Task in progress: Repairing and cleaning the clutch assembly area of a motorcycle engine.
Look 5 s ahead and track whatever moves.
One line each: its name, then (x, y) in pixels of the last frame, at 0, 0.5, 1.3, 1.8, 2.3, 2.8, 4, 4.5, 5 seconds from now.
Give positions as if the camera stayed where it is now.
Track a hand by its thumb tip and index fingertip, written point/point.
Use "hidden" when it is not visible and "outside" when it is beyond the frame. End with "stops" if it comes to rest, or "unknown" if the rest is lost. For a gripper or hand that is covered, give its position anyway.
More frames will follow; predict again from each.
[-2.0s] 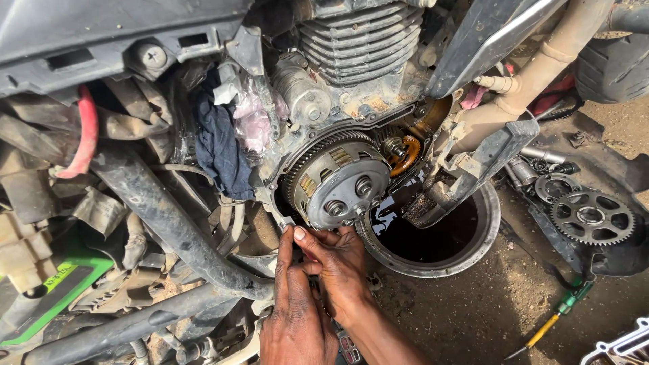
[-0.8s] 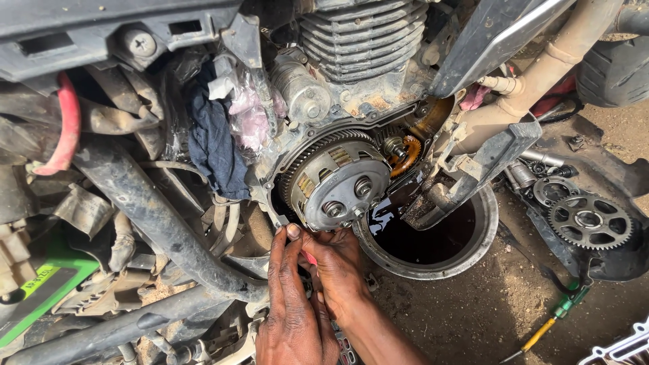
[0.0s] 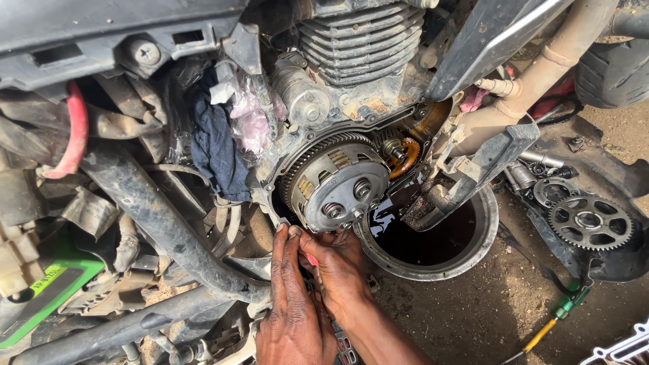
dark blue and white rag: (217, 144) (217, 144) (217, 144) (217, 144) (217, 144) (217, 144) outside (357, 258) (376, 277)
red-handled scraper blade: (308, 255) (308, 257) (303, 254) (301, 255) (304, 257) (311, 301) hidden hidden hidden
clear plastic bag with pink cloth: (251, 118) (251, 118) (251, 118) (251, 118) (251, 118) (251, 118) (251, 118) (251, 118) (258, 100)
left hand: (315, 297)/(285, 232) (312, 297)/(285, 230) (321, 301)/(284, 228) (316, 297)/(285, 228) (310, 299)/(290, 229) (262, 284)/(242, 217) outside outside/(191, 324) (299, 104)/(289, 147)
right hand: (299, 234)/(300, 226) (298, 235)/(308, 218) (290, 230)/(295, 228) (295, 230)/(303, 221) (299, 231)/(306, 223) (303, 264)/(319, 264) (268, 340)/(257, 315) (357, 319)/(328, 307) (385, 269)/(361, 265)

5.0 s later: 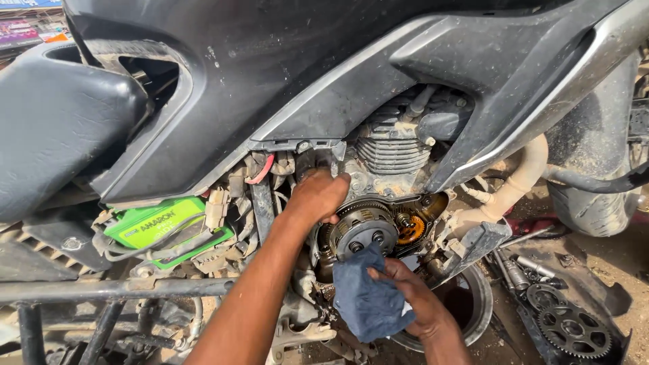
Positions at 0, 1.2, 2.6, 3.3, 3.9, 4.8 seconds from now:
dark blue and white rag: (369, 296) (301, 292) (321, 257) (326, 267) (327, 264) (358, 227)
red-handled scraper blade: hidden (385, 257) (403, 256) (395, 258) (381, 279) (401, 275)
clear plastic bag with pink cloth: (317, 168) (295, 182) stops
left hand: (344, 176)/(333, 196) (330, 307)/(324, 312) (320, 298)/(312, 245) (315, 298)/(299, 244) (311, 292)/(308, 254) (324, 228)/(352, 198)
right hand: (373, 273)/(360, 273) (366, 264)/(347, 267) (384, 261)/(371, 265) (375, 263)/(364, 271) (363, 288)/(368, 294) (386, 274)/(392, 274)

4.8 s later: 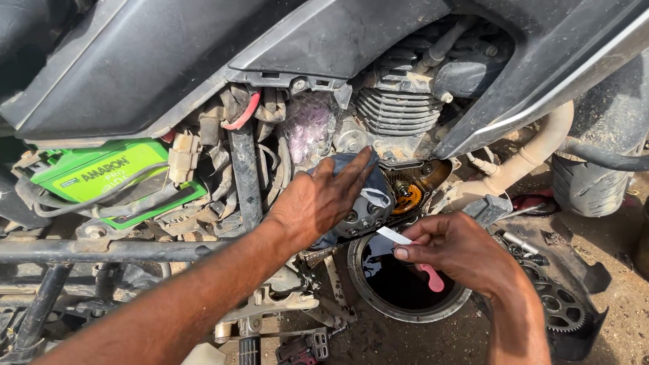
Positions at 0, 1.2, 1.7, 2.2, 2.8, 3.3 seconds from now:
dark blue and white rag: (363, 198) (299, 208) (329, 249) (264, 252) (314, 278) (213, 292)
red-handled scraper blade: (414, 255) (398, 243) (359, 300) (331, 280) hidden hidden
left hand: (329, 193)/(365, 162) (268, 247)/(265, 225) (323, 255)/(322, 211) (239, 227)/(254, 238) (307, 284)/(293, 268) (134, 259)/(139, 245)
right hand: (396, 253)/(402, 253) (388, 237)/(388, 229) (384, 278)/(378, 285) (342, 256)/(324, 255) (357, 244)/(345, 238) (278, 305)/(276, 300)

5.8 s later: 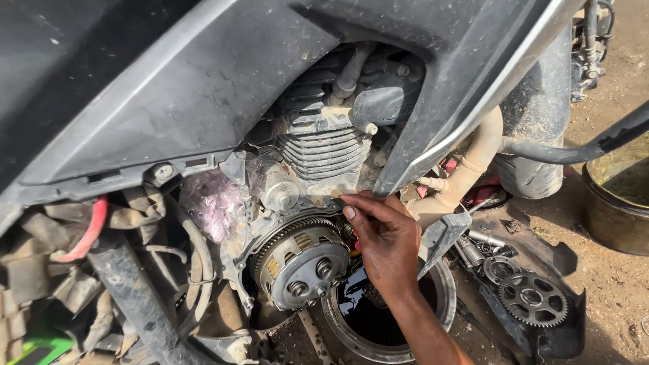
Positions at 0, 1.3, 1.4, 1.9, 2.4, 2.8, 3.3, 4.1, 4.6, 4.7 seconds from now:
red-handled scraper blade: (357, 241) (362, 223) (360, 222) (368, 227) (368, 225) (363, 227) (367, 229) (362, 231) stops
right hand: (346, 213)/(344, 199) (368, 211)/(371, 202) (367, 213)/(370, 204) (374, 228)/(380, 216) (372, 229)/(378, 220) (370, 228)/(375, 219) (370, 230)/(374, 222) (365, 233)/(369, 224) (371, 228)/(375, 221) (366, 232)/(370, 224)

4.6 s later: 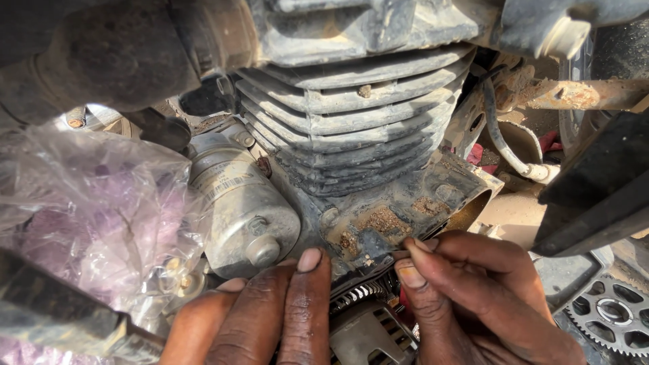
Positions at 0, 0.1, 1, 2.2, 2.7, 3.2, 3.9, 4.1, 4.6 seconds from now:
red-handled scraper blade: (402, 274) (396, 276) (424, 309) (458, 275) (459, 281) (445, 277) (441, 288) (457, 294) hidden
left hand: (308, 300)/(309, 274) (307, 295)/(302, 272) (352, 363)/(303, 272) (499, 216)/(511, 202) (464, 272)/(486, 254) unknown
right hand: (415, 265)/(424, 252) (405, 275)/(415, 261) (426, 301)/(432, 288) (501, 225)/(509, 210) (488, 225)/(500, 208) (477, 226)/(486, 209) (464, 247)/(473, 224) (472, 248)/(480, 229) (448, 259)/(452, 248)

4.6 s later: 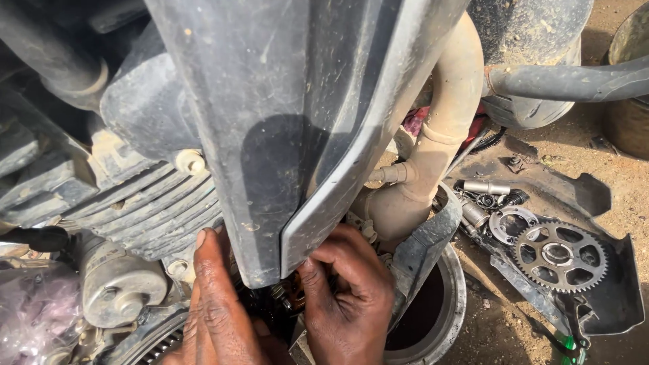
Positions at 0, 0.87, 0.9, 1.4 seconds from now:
left hand: (251, 292)/(208, 237) (237, 299)/(184, 247) stops

